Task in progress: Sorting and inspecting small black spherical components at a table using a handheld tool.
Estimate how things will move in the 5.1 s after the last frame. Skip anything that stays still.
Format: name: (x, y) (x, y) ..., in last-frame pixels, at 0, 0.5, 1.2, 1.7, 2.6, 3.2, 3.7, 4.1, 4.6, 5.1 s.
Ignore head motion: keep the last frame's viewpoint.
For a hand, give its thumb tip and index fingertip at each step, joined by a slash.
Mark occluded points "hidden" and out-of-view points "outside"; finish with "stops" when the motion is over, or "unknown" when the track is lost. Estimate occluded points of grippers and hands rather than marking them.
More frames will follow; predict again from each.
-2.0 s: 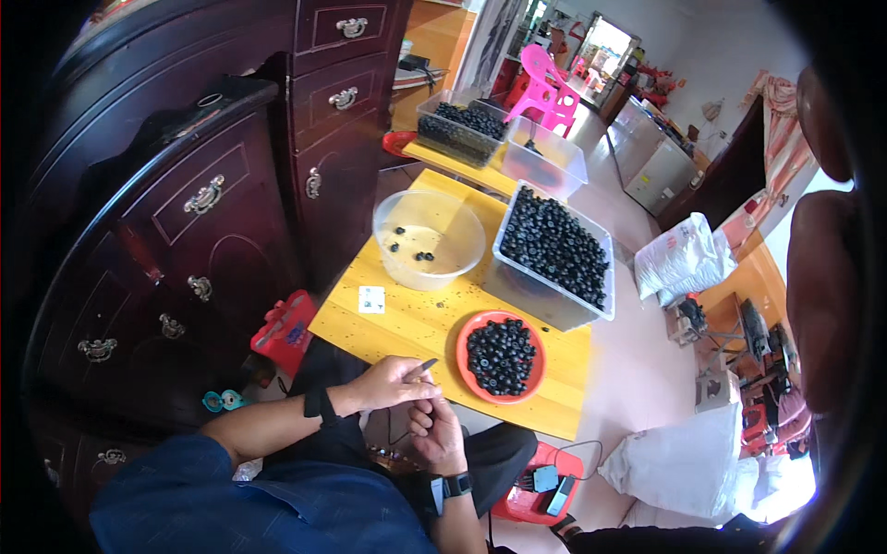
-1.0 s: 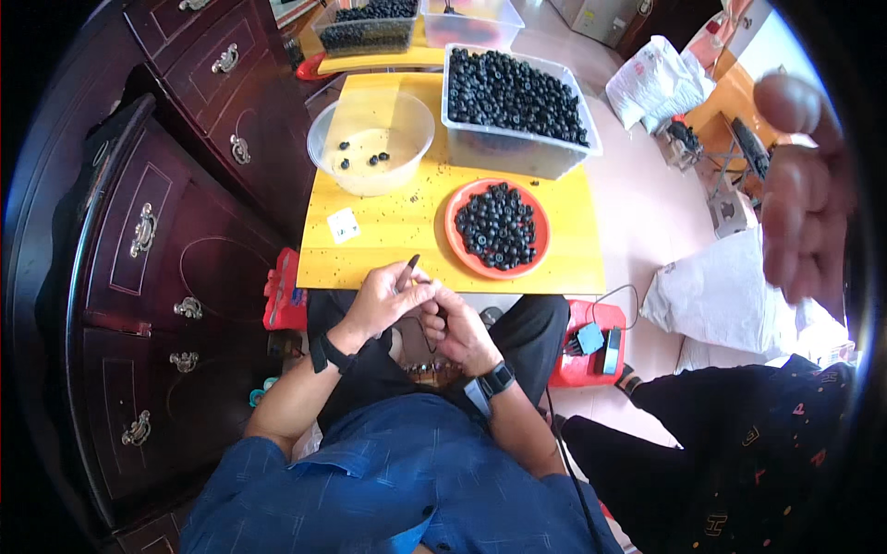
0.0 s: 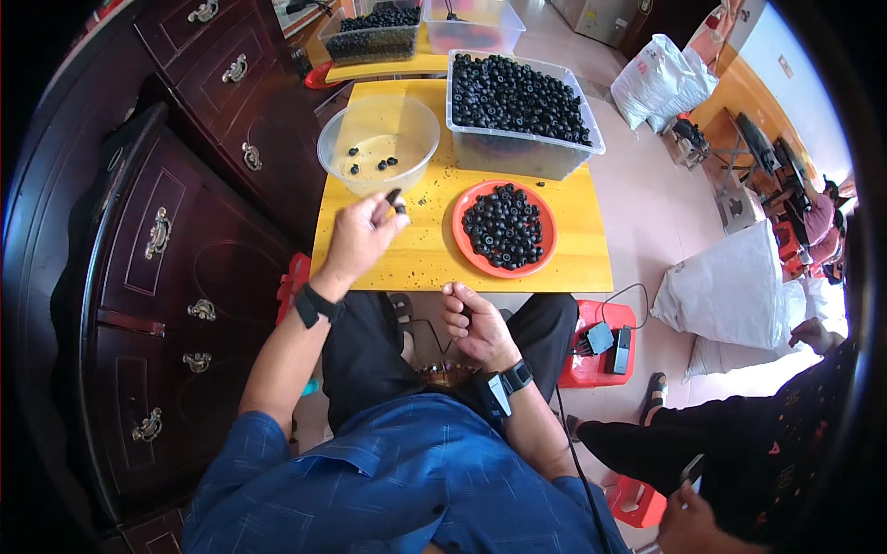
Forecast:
small metal knife: (388, 201) (379, 152) (453, 304) (439, 294) (437, 295) (444, 299) (442, 297) (440, 296) (423, 261) (418, 244)
small black ring bead: hidden (470, 296) hidden hidden (459, 299) (455, 304) (452, 303) (450, 299) (439, 274) (427, 248)
small black ring bead: hidden (472, 311) (465, 321) (466, 328) hidden hidden hidden hidden hidden hidden
left hand: (404, 218)/(397, 210) (377, 168)/(361, 167) (460, 312)/(464, 294) (451, 296)/(453, 288) (446, 306)/(434, 298) (461, 314)/(438, 303) (456, 312)/(434, 298) (451, 308)/(427, 302) (443, 281)/(435, 276) (427, 257)/(421, 246)
right hand: (460, 284)/(449, 292) (487, 271)/(463, 273) (482, 277)/(442, 276) (464, 295)/(453, 292) (473, 287)/(458, 299) (463, 294)/(448, 300) (461, 290)/(451, 302) (460, 285)/(450, 300) (457, 271)/(446, 282) (452, 281)/(435, 295)

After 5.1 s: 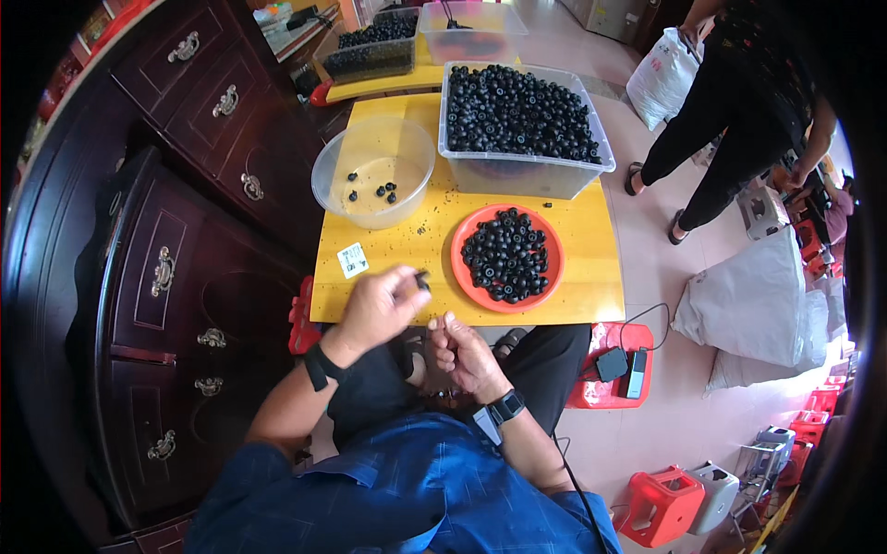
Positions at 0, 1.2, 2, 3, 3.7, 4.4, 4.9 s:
small metal knife: (413, 280) (337, 233) (354, 223) (449, 366) (431, 360) (428, 323) (435, 329)
left hand: (423, 294)/(417, 282) (350, 242)/(339, 229) (365, 231)/(353, 221) (449, 369)/(449, 354) (434, 351)/(439, 336) (437, 342)/(421, 332) (451, 346)/(426, 333)
right hand: (453, 313)/(435, 328) (452, 311)/(443, 329) (442, 313)/(433, 334) (461, 324)/(428, 330) (453, 336)/(433, 334) (465, 328)/(455, 325) (456, 328)/(447, 326)

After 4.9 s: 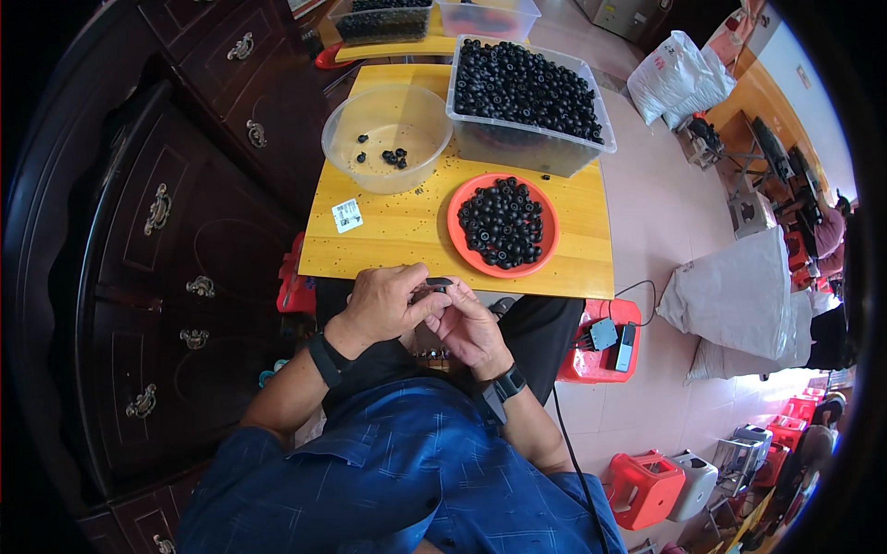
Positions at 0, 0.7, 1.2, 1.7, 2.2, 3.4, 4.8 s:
small metal knife: (432, 283) (429, 283) (430, 285) (420, 278) (421, 266) (388, 160) (439, 266)
left hand: (448, 301)/(423, 287) (442, 305)/(423, 285) (444, 303)/(422, 288) (440, 297)/(415, 291) (432, 282)/(432, 283) (401, 176)/(382, 171) (453, 280)/(456, 259)
right hand: (453, 284)/(444, 282) (447, 286)/(441, 288) (448, 288)/(443, 288) (448, 283)/(440, 282) (446, 280)/(445, 283) (468, 247)/(472, 236) (478, 267)/(470, 257)

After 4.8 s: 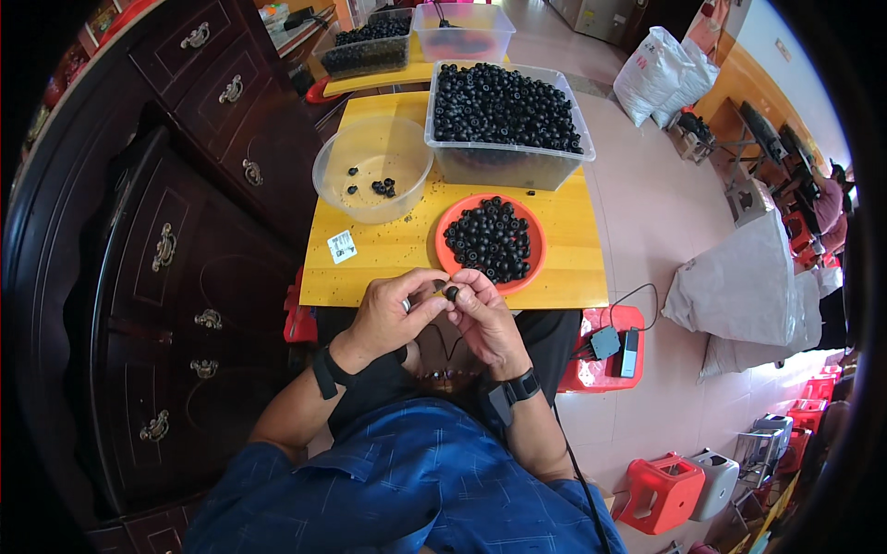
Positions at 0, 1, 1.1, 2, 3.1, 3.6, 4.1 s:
small metal knife: (427, 289) (434, 291) (434, 291) (416, 285) (391, 217) (363, 195) (400, 282)
left hand: (442, 302)/(443, 281) (449, 314)/(423, 296) (452, 314)/(422, 299) (438, 304)/(423, 301) (402, 233)/(388, 237) (376, 207)/(367, 203) (411, 291)/(396, 297)
right hand: (465, 287)/(458, 278) (459, 291)/(449, 288) (458, 292)/(448, 290) (460, 292)/(450, 294) (485, 274)/(491, 265) (495, 269)/(498, 252) (491, 264)/(495, 251)

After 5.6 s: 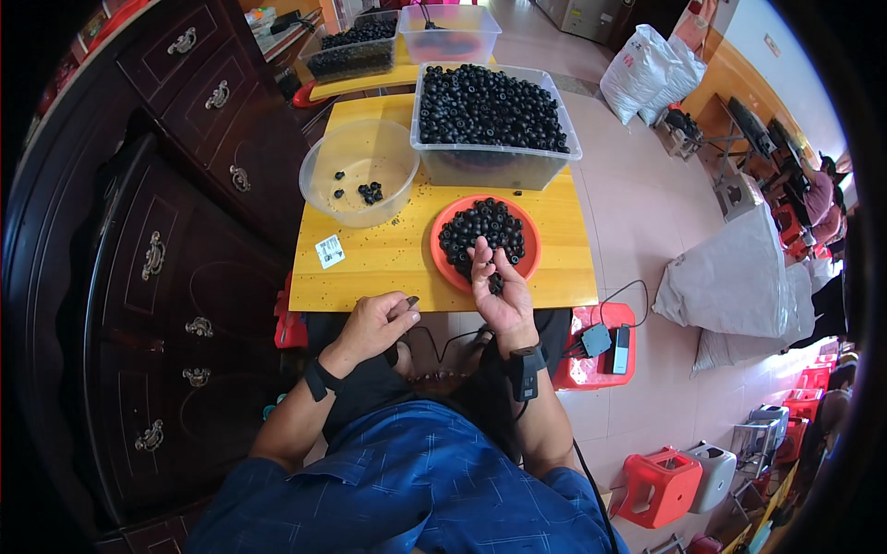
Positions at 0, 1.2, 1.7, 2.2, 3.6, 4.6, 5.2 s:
small metal knife: (403, 306) (420, 316) (407, 305) (421, 307) (418, 306) (404, 301) (401, 302)
left hand: (412, 316)/(400, 318) (428, 318)/(437, 300) (426, 315)/(416, 302) (438, 324)/(416, 306) (438, 323)/(410, 310) (429, 311)/(417, 301) (422, 314)/(419, 308)
right hand: (501, 250)/(481, 241) (444, 303)/(434, 300) (447, 303)/(437, 301) (444, 305)/(435, 306) (436, 308)/(434, 309) (441, 300)/(433, 301) (432, 304)/(432, 310)

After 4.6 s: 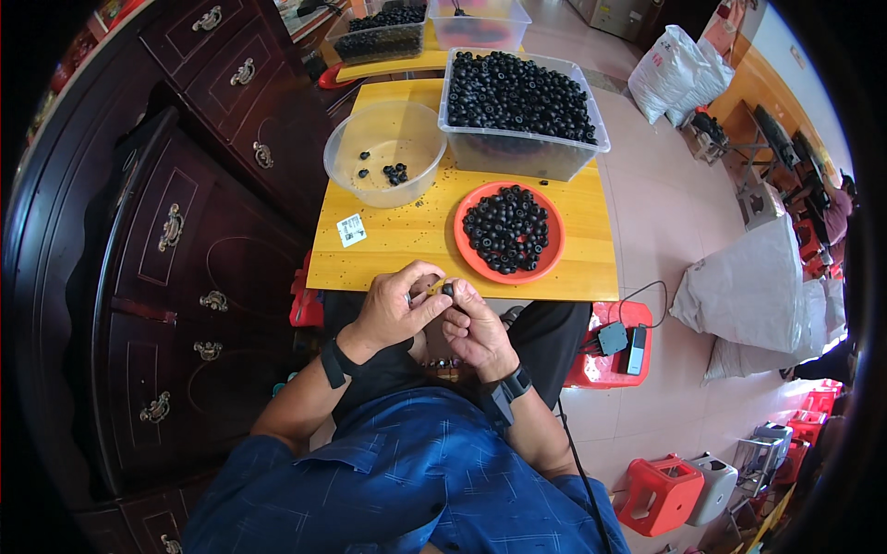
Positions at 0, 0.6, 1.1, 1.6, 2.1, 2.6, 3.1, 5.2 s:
small metal knife: (424, 283) (420, 284) (427, 276) (422, 239) (391, 186) (457, 299) (439, 280) (439, 283)
left hand: (448, 294)/(437, 283) (441, 297)/(438, 290) (433, 296)/(432, 291) (433, 247)/(421, 245) (398, 202)/(380, 208) (455, 304)/(461, 287) (448, 293)/(447, 279) (450, 297)/(427, 287)
right hand: (461, 284)/(453, 285) (452, 288)/(452, 293) (449, 288)/(450, 292) (458, 280)/(451, 287) (476, 270)/(449, 272) (477, 270)/(443, 268) (465, 284)/(460, 285) (457, 285)/(457, 287)

